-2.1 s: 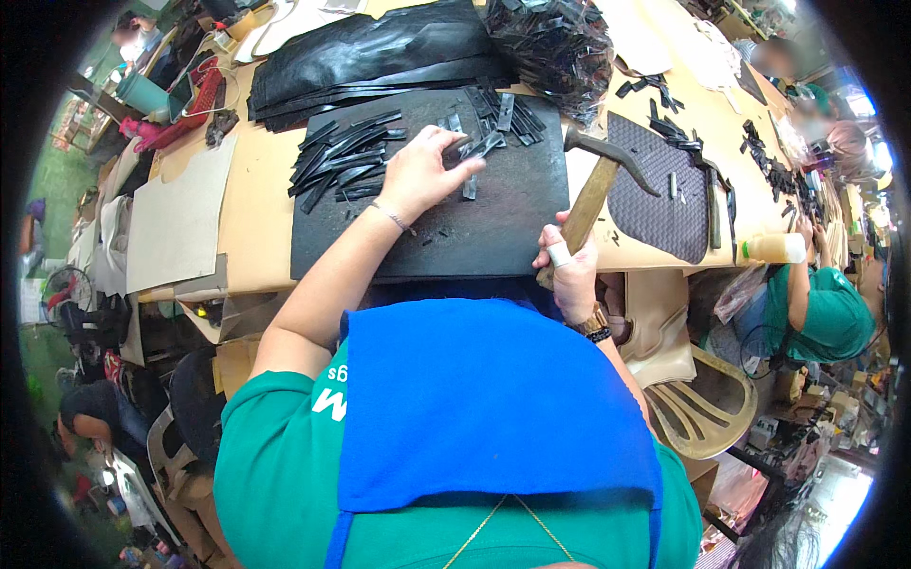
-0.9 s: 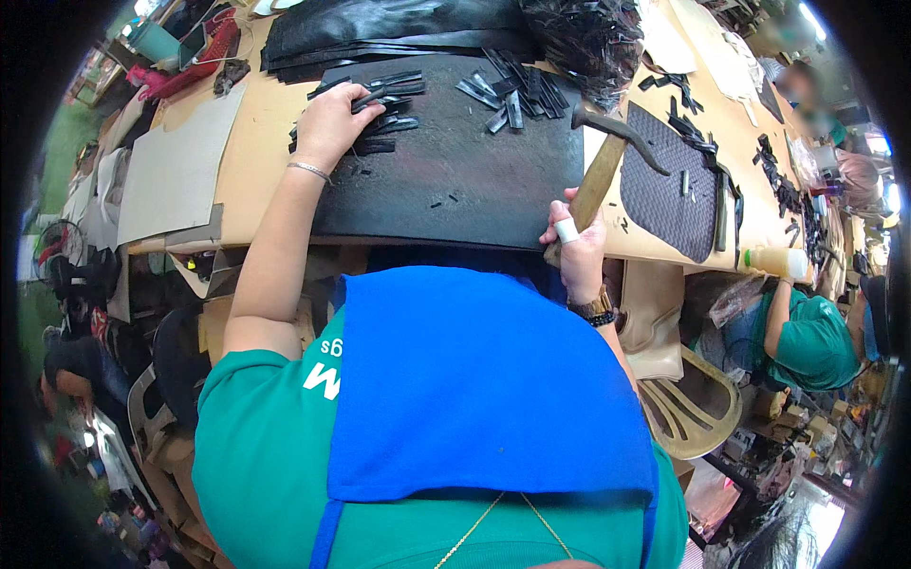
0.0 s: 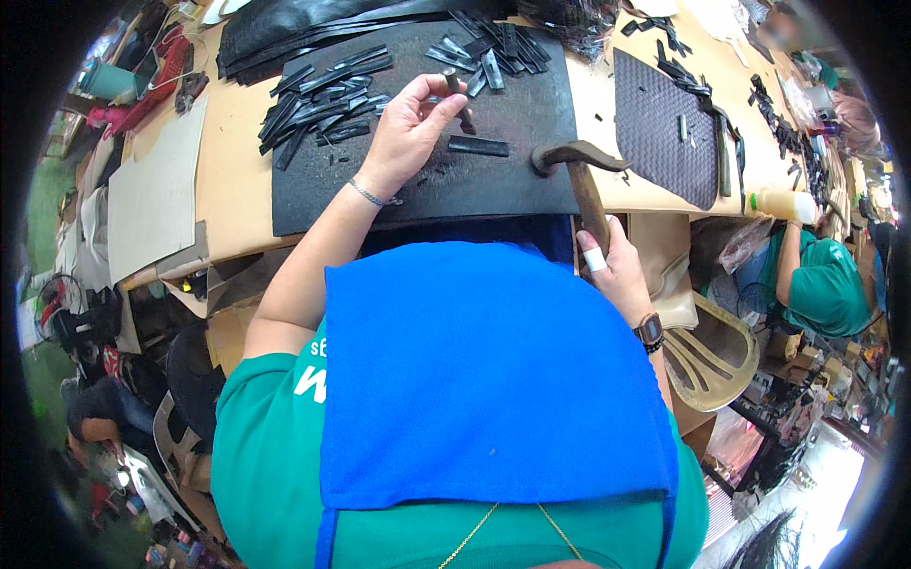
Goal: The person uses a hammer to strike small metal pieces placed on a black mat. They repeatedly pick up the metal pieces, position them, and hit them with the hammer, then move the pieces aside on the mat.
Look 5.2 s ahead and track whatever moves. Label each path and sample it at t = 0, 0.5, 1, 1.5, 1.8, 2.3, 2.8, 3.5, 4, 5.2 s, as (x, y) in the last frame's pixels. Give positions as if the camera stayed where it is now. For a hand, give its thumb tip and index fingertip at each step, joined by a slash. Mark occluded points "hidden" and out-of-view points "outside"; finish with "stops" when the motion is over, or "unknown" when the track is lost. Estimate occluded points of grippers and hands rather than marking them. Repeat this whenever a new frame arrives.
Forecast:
wooden-handled hammer: (582, 182) (583, 183) (581, 180) (565, 110) (638, 102) (547, 164) (567, 123) (580, 175) (583, 177) (838, 248)
metal punch: (458, 100) (474, 121) (483, 121) (494, 121) (497, 120) (376, 73) (427, 133) (452, 119) (471, 116) (490, 116)
small black strip: hidden (405, 107) (405, 107) (405, 107) (405, 107) (405, 107) (463, 141) (482, 147) (491, 95) (491, 95)
left hand: (458, 100)/(463, 92) (476, 127)/(475, 111) (486, 135)/(486, 112) (488, 137)/(491, 116) (491, 137)/(490, 120) (394, 84)/(399, 78) (438, 146)/(437, 135) (463, 125)/(456, 113) (473, 125)/(472, 109) (487, 136)/(488, 115)
right hand: (578, 234)/(593, 231) (578, 234)/(591, 228) (580, 234)/(591, 225) (606, 183)/(613, 155) (614, 196)/(619, 168) (560, 227)/(579, 217) (568, 177)/(588, 174) (585, 228)/(598, 214) (583, 229)/(595, 215) (762, 238)/(758, 164)

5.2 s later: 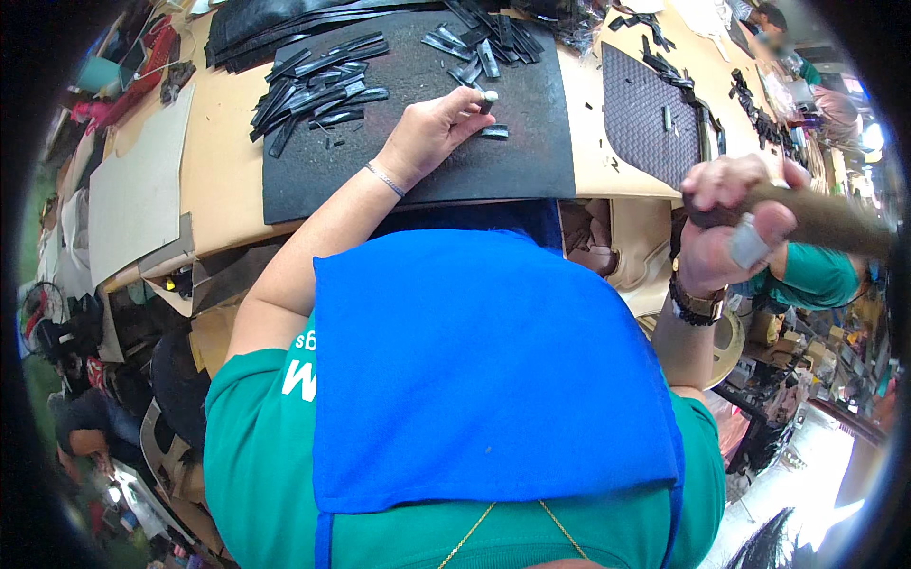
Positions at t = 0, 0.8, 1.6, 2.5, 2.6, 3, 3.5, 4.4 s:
wooden-handled hammer: (826, 222) (547, 149) (547, 125) (574, 160) (574, 162) (574, 162) (575, 163) (559, 83)
metal punch: (487, 104) (471, 89) (310, 97) (442, 64) (443, 61) (459, 85) (464, 89) (478, 91)
left hand: (484, 123)/(485, 102) (471, 99)/(468, 90) (325, 102)/(312, 90) (442, 75)/(449, 72) (441, 72)/(450, 65) (462, 94)/(458, 81) (470, 96)/(465, 83) (481, 112)/(475, 96)
right hand: (757, 214)/(750, 149) (558, 200)/(577, 189) (558, 179)/(571, 168) (577, 212)/(586, 199) (577, 213)/(586, 198) (573, 215)/(581, 201) (572, 216)/(581, 202) (578, 162)/(587, 143)

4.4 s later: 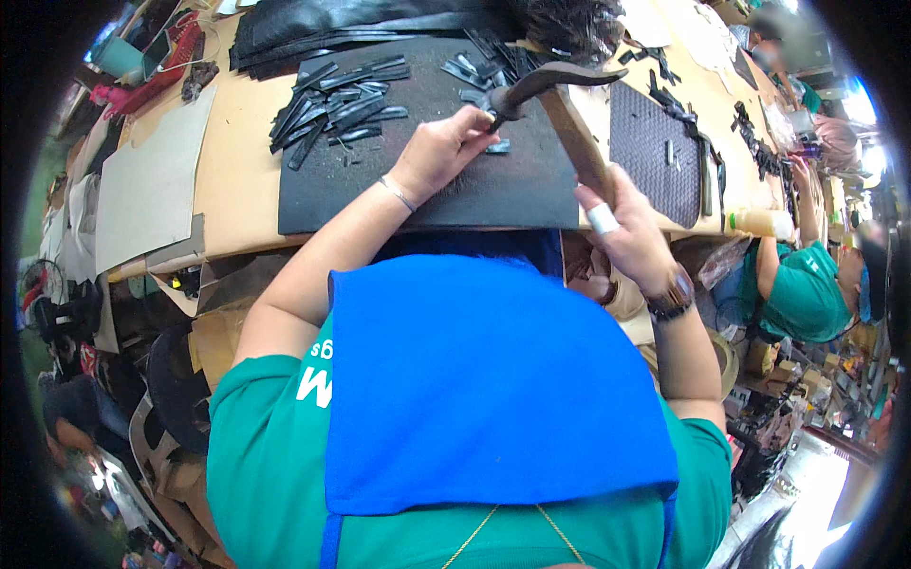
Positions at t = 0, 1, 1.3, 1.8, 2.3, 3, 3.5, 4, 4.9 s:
wooden-handled hammer: (567, 119) (534, 191) (548, 159) (577, 184) (577, 188) (588, 173) (581, 116) (570, 149) (557, 151)
metal punch: (490, 122) (338, 118) (330, 113) (456, 98) (478, 124) (492, 125) (502, 130) (487, 124) (343, 120)
small black strip: (491, 147) (491, 147) (479, 119) (488, 120) (488, 120) hidden hidden hidden hidden
left hand: (491, 143)/(486, 126) (353, 120)/(341, 108) (352, 114)/(348, 105) (457, 111)/(461, 102) (483, 130)/(479, 116) (494, 143)/(491, 125) (498, 146)/(492, 129) (488, 132)/(482, 122) (361, 124)/(348, 109)
right hand: (581, 196)/(589, 178) (553, 238)/(564, 221) (556, 213)/(569, 202) (576, 236)/(587, 224) (570, 239)/(579, 229) (594, 229)/(600, 217) (593, 197)/(597, 173) (565, 213)/(578, 204) (557, 207)/(568, 201)

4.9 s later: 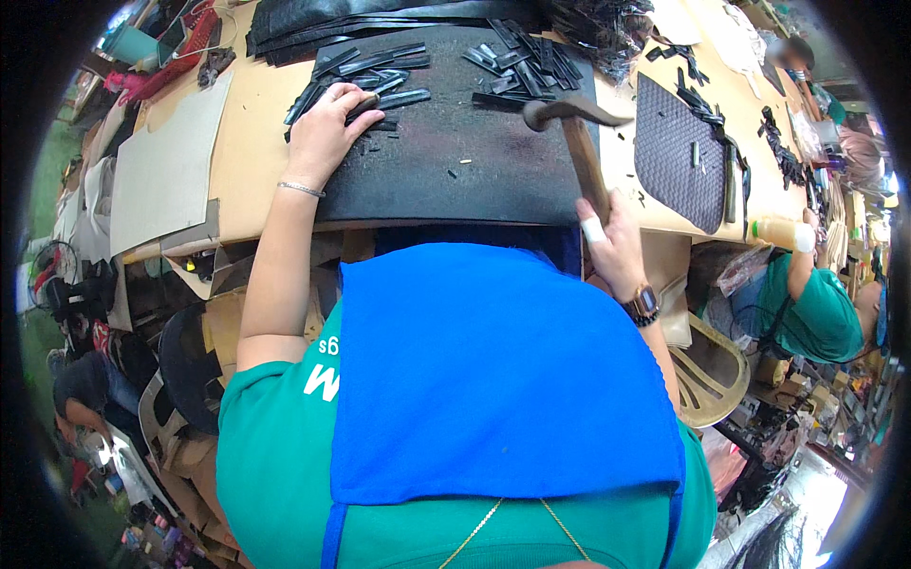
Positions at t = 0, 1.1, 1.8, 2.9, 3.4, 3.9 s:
wooden-handled hammer: (581, 145) (586, 190) (582, 194) (597, 190) (628, 165) (660, 112)
metal punch: (362, 107) (487, 97) (481, 151) (512, 123) (526, 121) (529, 130)
left hand: (380, 111)/(367, 95) (491, 112)/(486, 102) (497, 170)/(486, 141) (516, 121)/(513, 108) (525, 140)/(528, 122) (527, 145)/(528, 125)
right hand: (579, 202)/(591, 197) (585, 241)/(594, 229) (580, 239)/(591, 231) (591, 234)/(604, 233) (627, 218)/(633, 213) (656, 190)/(658, 167)

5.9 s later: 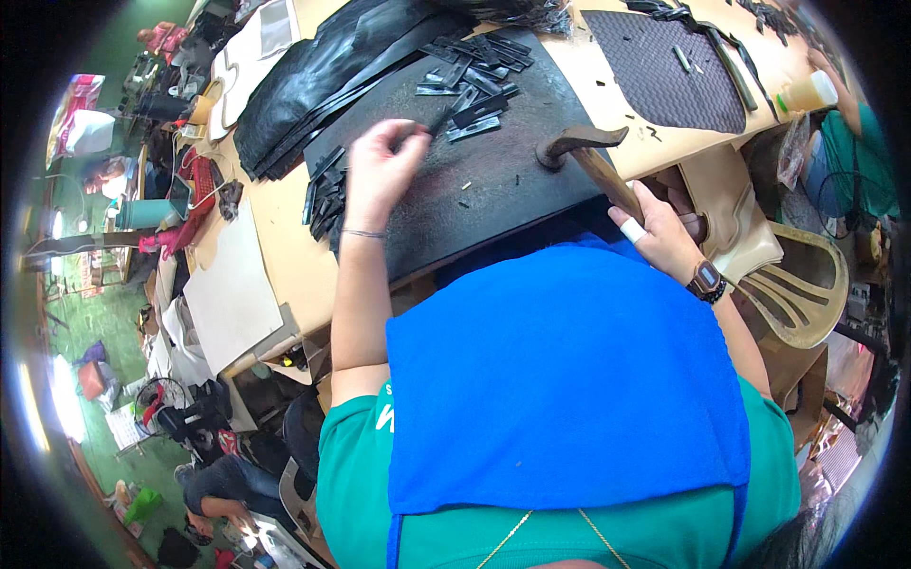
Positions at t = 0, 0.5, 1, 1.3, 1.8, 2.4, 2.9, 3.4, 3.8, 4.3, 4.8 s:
wooden-handled hammer: (596, 165) (598, 167) (599, 165) (601, 166) (596, 156) (612, 46) (578, 153) (559, 156) (564, 89) (598, 148) (601, 148)
metal punch: (417, 134) (447, 151) (475, 135) (486, 139) (490, 133) (500, 137) (473, 131) (409, 177) (490, 165) (442, 115) (472, 134)
small black strip: hidden (504, 160) (504, 160) (504, 160) (504, 160) (504, 160) (504, 160) (477, 164) (443, 139) stops
small black strip: hidden hidden hidden (411, 184) (411, 184) (411, 184) (411, 184) (421, 171) (500, 165) (479, 163) (479, 163)
left hand: (422, 138)/(421, 131) (459, 151)/(454, 141) (479, 135)/(475, 122) (487, 141)/(481, 124) (500, 146)/(491, 132) (512, 151)/(503, 133) (466, 125)/(470, 123) (424, 177)/(411, 168) (501, 169)/(492, 157) (451, 127)/(456, 115) (478, 139)/(472, 124)
right hand: (613, 212)/(619, 193) (613, 212)/(618, 193) (612, 212)/(617, 192) (612, 212)/(618, 190) (616, 204)/(621, 184) (628, 160)/(621, 119) (601, 200)/(617, 183) (591, 197)/(600, 176) (585, 144)/(599, 131) (617, 198)/(631, 187) (617, 198)/(629, 186)

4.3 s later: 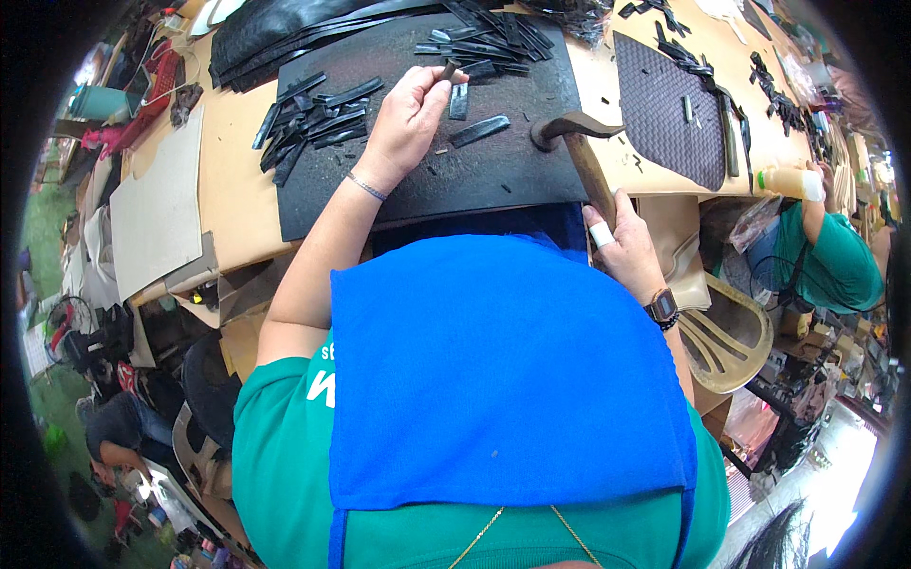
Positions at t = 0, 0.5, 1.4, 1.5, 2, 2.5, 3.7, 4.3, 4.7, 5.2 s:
wooden-handled hammer: (584, 158) (586, 159) (826, 154) (873, 224) (556, 103) (556, 141) (580, 154) (580, 153) (580, 154) (856, 169)
metal punch: (447, 73) (469, 102) (487, 99) (490, 100) (487, 104) (364, 67) (434, 62) (453, 84) (458, 84) (471, 79)
left hand: (452, 88)/(460, 78) (473, 109)/(473, 93) (493, 119)/(489, 100) (493, 121)/(488, 102) (498, 125)/(487, 110) (382, 73)/(392, 73) (442, 74)/(445, 64) (462, 85)/(452, 73) (469, 92)/(459, 76) (477, 101)/(468, 83)
right hand: (587, 210)/(600, 204) (586, 210)/(598, 202) (766, 188)/(747, 127) (803, 209)/(781, 131) (579, 175)/(590, 151) (575, 197)/(591, 184) (579, 204)/(597, 196) (579, 203)/(593, 198) (578, 204)/(593, 199) (782, 174)/(761, 106)

